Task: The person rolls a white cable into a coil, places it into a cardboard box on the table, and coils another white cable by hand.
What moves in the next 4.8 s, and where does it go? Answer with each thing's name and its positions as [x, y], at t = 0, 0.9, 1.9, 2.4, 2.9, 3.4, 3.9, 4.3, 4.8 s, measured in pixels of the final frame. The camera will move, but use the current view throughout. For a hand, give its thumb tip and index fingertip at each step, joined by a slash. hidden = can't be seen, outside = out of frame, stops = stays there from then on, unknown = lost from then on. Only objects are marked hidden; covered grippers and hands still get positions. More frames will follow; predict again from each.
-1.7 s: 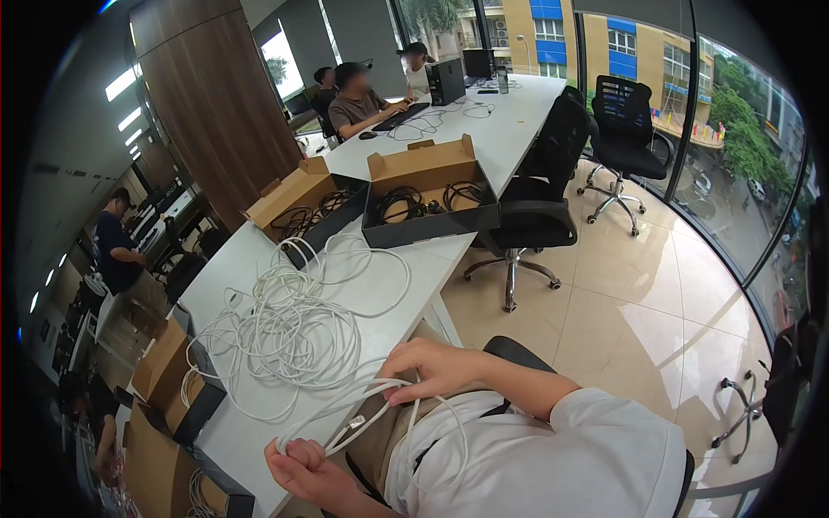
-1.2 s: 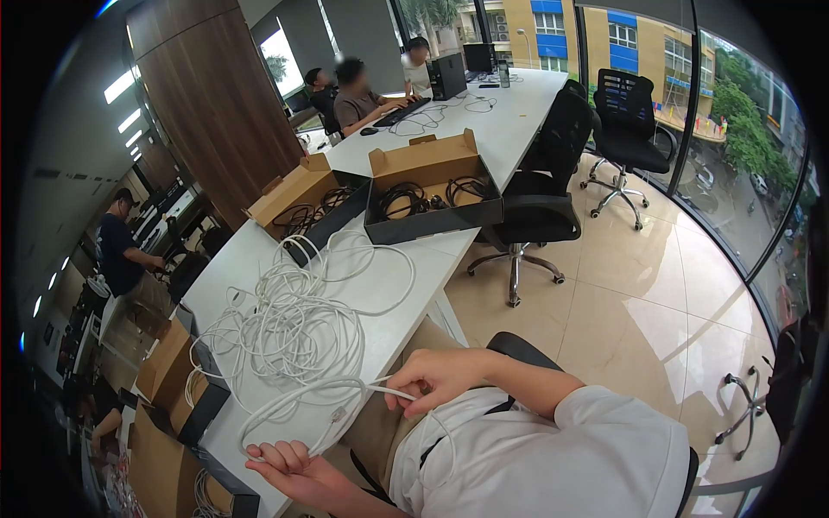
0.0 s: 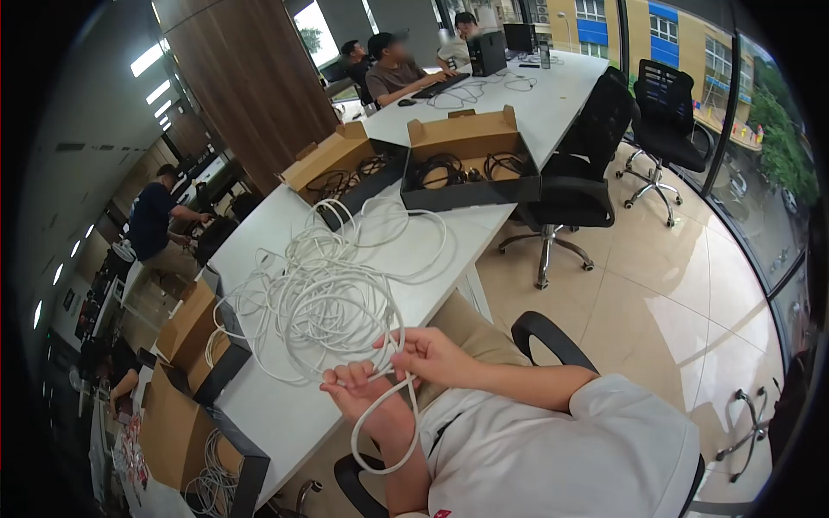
white network cable: [363, 363] [410, 309] [432, 346] [435, 350] [434, 368] [352, 348] [356, 344] [382, 344] [388, 331]
left hand: [318, 383]/[339, 379] [392, 356]/[406, 343] [370, 336]/[382, 320] [396, 327]/[397, 322] [428, 329]/[423, 340] [279, 341]/[296, 354] [275, 341]/[297, 344] [311, 328]/[333, 328] [315, 329]/[338, 328]
right hand: [394, 354]/[379, 344] [444, 290]/[436, 298] [450, 319]/[446, 319] [446, 332]/[445, 326] [439, 350]/[431, 324] [452, 328]/[442, 300] [423, 350]/[411, 314] [411, 349]/[378, 298] [403, 322]/[407, 319]

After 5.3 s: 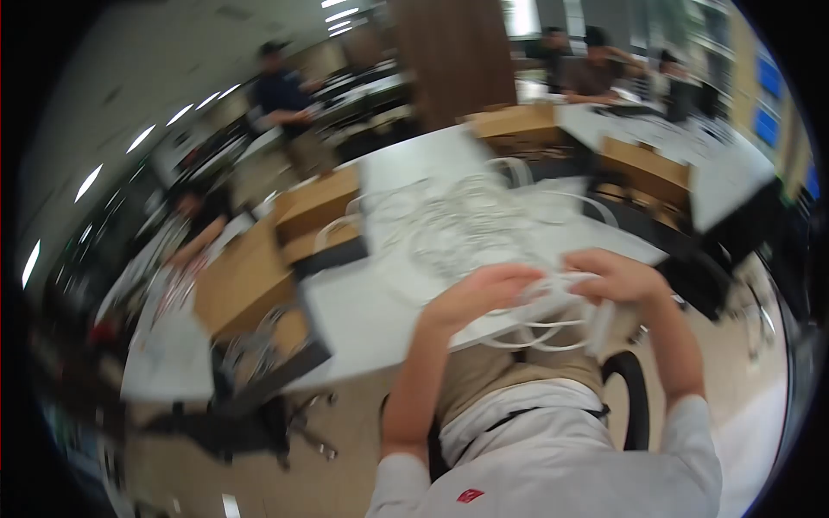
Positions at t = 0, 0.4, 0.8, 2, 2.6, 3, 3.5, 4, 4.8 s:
white network cable: [551, 311] [519, 321] [509, 303] [633, 373] [666, 309] [712, 352] [683, 366] [613, 298] [657, 376]
left hand: [527, 291]/[544, 279] [517, 284]/[521, 282] [465, 278]/[481, 285] [616, 356]/[623, 341] [561, 290]/[570, 286] [618, 355]/[626, 349] [576, 338]/[580, 334] [521, 303]/[519, 294] [418, 261]/[434, 273]
right hand: [571, 288]/[570, 283] [572, 278]/[543, 246] [682, 102]/[686, 102] [639, 336]/[612, 308] [800, 219]/[783, 192] unknown

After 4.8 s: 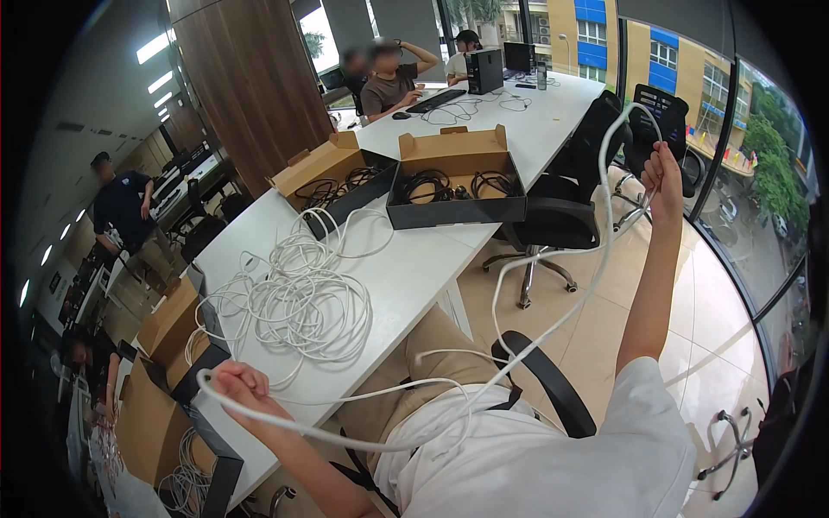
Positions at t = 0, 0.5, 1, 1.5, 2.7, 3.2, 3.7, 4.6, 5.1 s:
white network cable: [486, 385] [487, 442] [442, 433] [386, 409] [422, 330] [416, 340] [417, 336] [391, 355] [393, 391]
left hand: [219, 372]/[239, 375] [188, 402]/[211, 370] [228, 328]/[230, 328] [232, 302]/[232, 304] [324, 382]/[354, 357] [326, 383]/[332, 335] [368, 342]/[398, 336] [296, 361]/[309, 362] [305, 362]/[320, 365]
right hand: [665, 145]/[654, 145] [704, 166]/[683, 165] [560, 257]/[557, 244] [439, 384]/[396, 353] [488, 225]/[489, 251] [467, 242]/[471, 267] [460, 254]/[461, 278] [491, 260]/[489, 271] [481, 279]/[474, 264]

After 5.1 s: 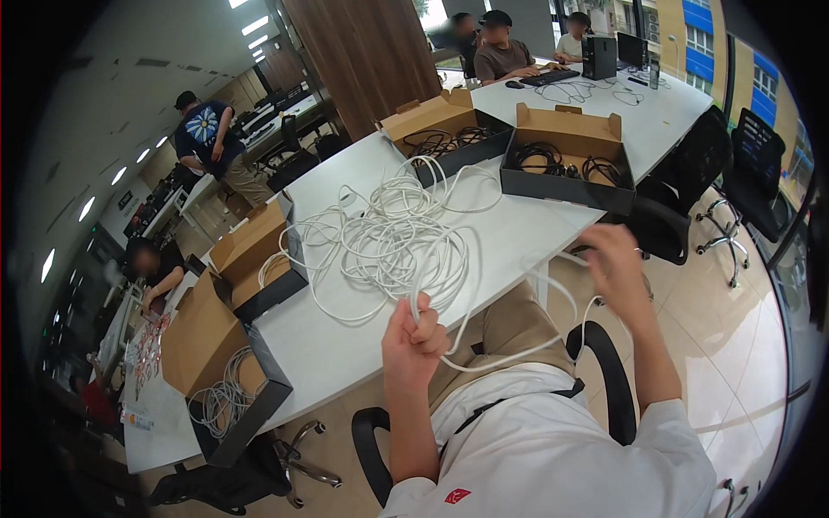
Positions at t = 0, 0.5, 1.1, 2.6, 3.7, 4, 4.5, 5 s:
white network cable: [486, 350] [434, 320] [431, 333] [309, 375] [398, 338] [369, 360] [379, 371] [413, 306]
left hand: [403, 301]/[420, 307] [413, 322]/[440, 318] [388, 311]/[397, 316] [230, 395]/[242, 411] [286, 347]/[301, 359] [262, 373]/[280, 384] [295, 396]/[315, 406] [407, 378]/[429, 383]
right hand: [593, 259]/[590, 242] [458, 390]/[462, 388] [467, 410]/[481, 400] [541, 341]/[546, 336] [661, 164]/[632, 136] [591, 194]/[576, 175] [526, 140]/[528, 132] [492, 175]/[481, 192]

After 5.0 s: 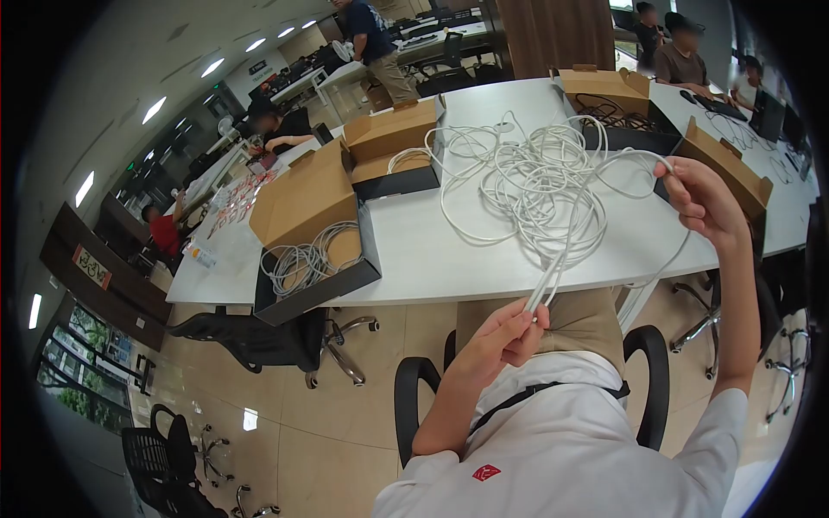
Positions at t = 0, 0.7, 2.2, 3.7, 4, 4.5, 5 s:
white network cable: [566, 246] [599, 297] [552, 306] [552, 321] [592, 329] [617, 332] [610, 335]
left hand: [526, 312]/[541, 328] [546, 330]/[561, 340] [532, 304]/[552, 314] [528, 298]/[538, 315] [566, 331]/[564, 347] [574, 340]/[573, 355] [555, 310]/[565, 326]
right hand: [678, 165]/[662, 175] [738, 264]/[702, 235] [580, 355]/[570, 322] [558, 401]/[543, 387] [611, 370]/[627, 341] [644, 324]/[646, 304] [644, 338]/[641, 319]

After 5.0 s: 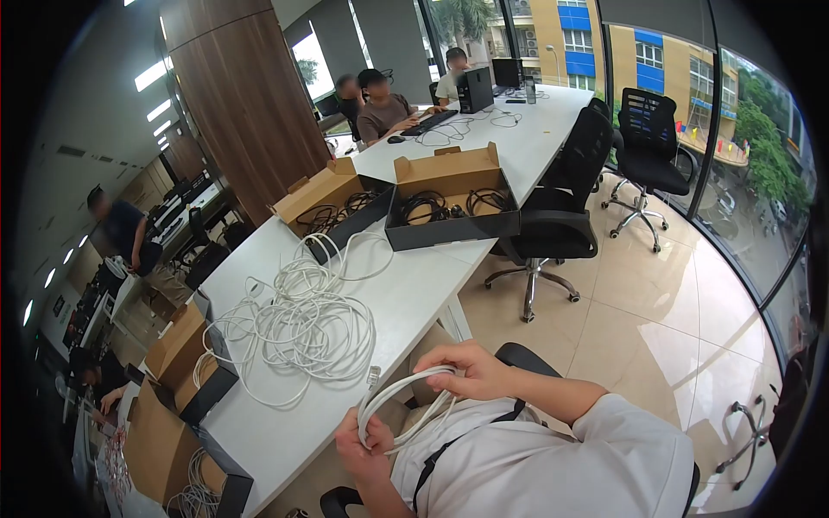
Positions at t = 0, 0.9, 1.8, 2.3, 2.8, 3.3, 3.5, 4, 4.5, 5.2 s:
white network cable: [405, 405] [431, 409] [413, 410] [344, 395] [340, 371] [330, 405] [333, 412] [399, 418] [414, 352] [423, 381]
left hand: [345, 428]/[373, 425] [394, 448]/[405, 443] [398, 461]/[414, 466] [322, 435]/[341, 446] [293, 404]/[300, 414] [280, 441]/[294, 454] [283, 457]/[301, 472] [352, 481]/[365, 486] [404, 396]/[407, 406] [364, 404]/[371, 418]
right hand: [432, 383]/[418, 374] [450, 398]/[432, 387] [413, 394]/[392, 386] [415, 438]/[409, 421] [439, 411]/[448, 403] [459, 341]/[470, 339] [458, 334]/[475, 333] [515, 303]/[537, 304] [557, 242]/[534, 246] [540, 246]/[522, 239]

